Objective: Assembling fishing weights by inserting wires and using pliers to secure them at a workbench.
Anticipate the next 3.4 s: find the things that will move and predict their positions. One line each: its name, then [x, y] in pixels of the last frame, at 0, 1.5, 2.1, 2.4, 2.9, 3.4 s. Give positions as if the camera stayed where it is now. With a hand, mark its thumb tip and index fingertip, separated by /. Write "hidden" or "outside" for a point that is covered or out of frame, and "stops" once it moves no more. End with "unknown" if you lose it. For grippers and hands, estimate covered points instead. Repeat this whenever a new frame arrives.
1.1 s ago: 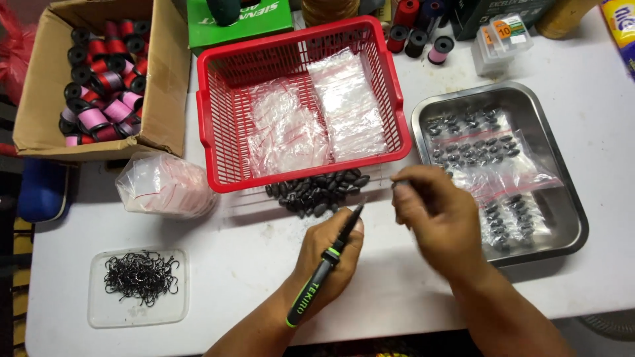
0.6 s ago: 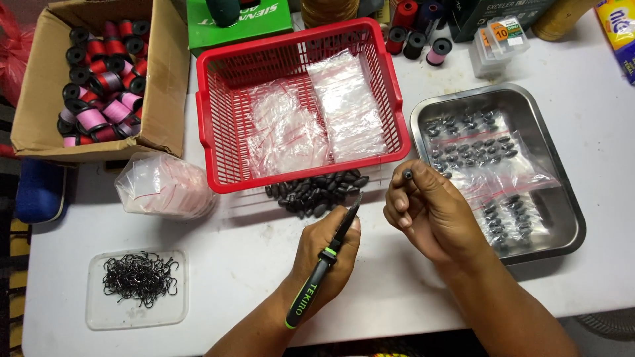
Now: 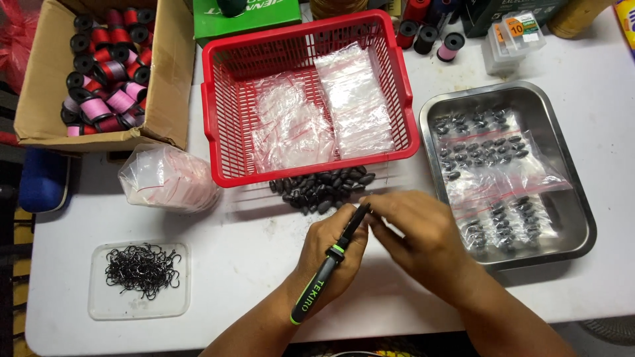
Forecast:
black and green Tekiro pliers: [330, 262] [336, 264] [334, 258] [333, 257] [316, 258] [312, 247]
small dark oval fishing weight: [372, 210] [380, 213] [377, 208] [382, 189] [391, 191] hidden
left hand: [361, 225]/[366, 227] [368, 231]/[359, 241] [362, 225]/[359, 234] [359, 224]/[353, 233] [345, 215]/[352, 198] [374, 211]/[371, 199]
right hand: [367, 217]/[363, 203] [371, 221]/[368, 205] [370, 215]/[367, 203] [375, 196]/[378, 186] [397, 180]/[387, 198] [367, 191]/[348, 200]

